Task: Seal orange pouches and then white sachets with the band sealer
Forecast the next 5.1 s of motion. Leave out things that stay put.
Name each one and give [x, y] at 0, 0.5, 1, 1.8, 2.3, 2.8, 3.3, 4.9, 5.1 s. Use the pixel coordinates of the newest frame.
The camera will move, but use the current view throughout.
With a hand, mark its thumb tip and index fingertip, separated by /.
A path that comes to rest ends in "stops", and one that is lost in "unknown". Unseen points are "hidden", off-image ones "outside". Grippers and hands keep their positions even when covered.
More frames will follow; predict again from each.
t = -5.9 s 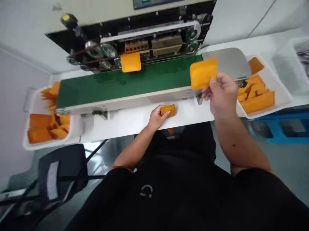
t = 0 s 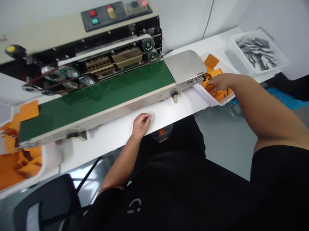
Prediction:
left hand: [150, 118]/[151, 118] [151, 118]/[151, 119] [151, 118]/[152, 119] [154, 122]/[150, 114] [155, 121]/[151, 114] [155, 120]/[153, 112] [157, 121]/[151, 110] [157, 123]/[153, 112] [157, 124]/[153, 113]
right hand: [210, 84]/[213, 82] [210, 93]/[211, 89] unknown

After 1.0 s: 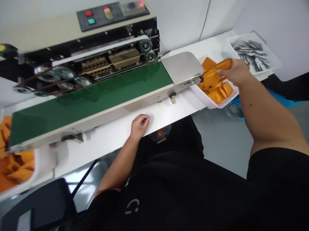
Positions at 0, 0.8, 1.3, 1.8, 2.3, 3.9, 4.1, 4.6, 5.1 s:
orange pouch: hidden hidden hidden hidden hidden [163, 56] [158, 56] [141, 63] [141, 63]
left hand: [149, 119]/[150, 120] [152, 123]/[148, 115] [153, 122]/[149, 114] [153, 121]/[151, 113] [156, 122]/[149, 111] [155, 124]/[151, 113] [155, 125]/[151, 114] [155, 125]/[151, 114] [154, 122]/[147, 112]

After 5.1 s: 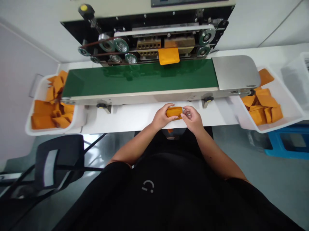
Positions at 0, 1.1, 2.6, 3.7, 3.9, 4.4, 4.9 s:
orange pouch: hidden [188, 114] hidden [164, 59] stops

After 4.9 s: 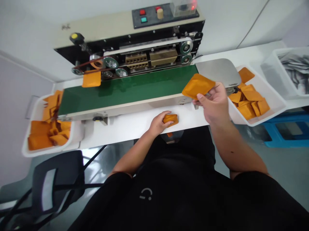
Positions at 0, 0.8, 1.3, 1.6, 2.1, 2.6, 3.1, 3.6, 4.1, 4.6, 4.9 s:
orange pouch: [198, 87] [194, 56] [172, 62] [172, 62] [172, 62] [172, 62] [172, 62] [172, 62] [172, 62] hidden hidden
orange pouch: hidden hidden hidden hidden hidden [185, 110] [203, 64] [197, 57] [173, 62] stops
orange pouch: hidden hidden hidden hidden hidden [171, 119] [170, 119] [171, 119] [172, 119] [172, 118] [176, 113]
left hand: [173, 122]/[171, 113] [172, 123]/[171, 114] [172, 122]/[171, 115] [173, 121]/[168, 119] [174, 121]/[168, 117] [173, 121]/[169, 117] [171, 121]/[169, 118] [172, 122]/[170, 118] [172, 122]/[170, 118] [173, 122]/[170, 116] [172, 120]/[170, 112]
right hand: [197, 93]/[207, 88] [202, 60]/[200, 61] [190, 82]/[190, 82] [176, 121]/[175, 114] [177, 119]/[177, 117] [192, 110]/[193, 110] [212, 74]/[214, 69] [205, 66]/[207, 61] [188, 88]/[190, 84] [174, 122]/[174, 119] [176, 117]/[178, 115]

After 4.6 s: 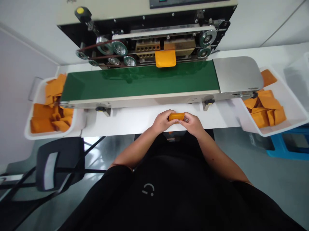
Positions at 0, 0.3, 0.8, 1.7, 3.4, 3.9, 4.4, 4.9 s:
orange pouch: [177, 117] [182, 112] [181, 111] [244, 48] [83, 70] stops
stack of orange pouches: hidden hidden hidden hidden hidden [273, 91] outside [178, 113]
right hand: [179, 121]/[180, 118] [183, 116]/[184, 114] [185, 116]/[186, 114] [236, 65]/[240, 59] [257, 102]/[263, 96] [265, 99]/[268, 95] outside [182, 117]/[183, 112]

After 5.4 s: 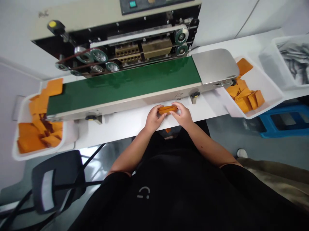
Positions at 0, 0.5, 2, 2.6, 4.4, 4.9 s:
orange pouch: hidden hidden [184, 44] [86, 76] stops
left hand: [166, 113]/[163, 106] [167, 115]/[163, 105] [166, 115]/[164, 106] [166, 115]/[164, 106] [168, 114]/[165, 110] [169, 116]/[165, 112]
right hand: [171, 112]/[171, 104] [171, 110]/[175, 106] [191, 50]/[191, 50] [176, 101]/[175, 101] unknown

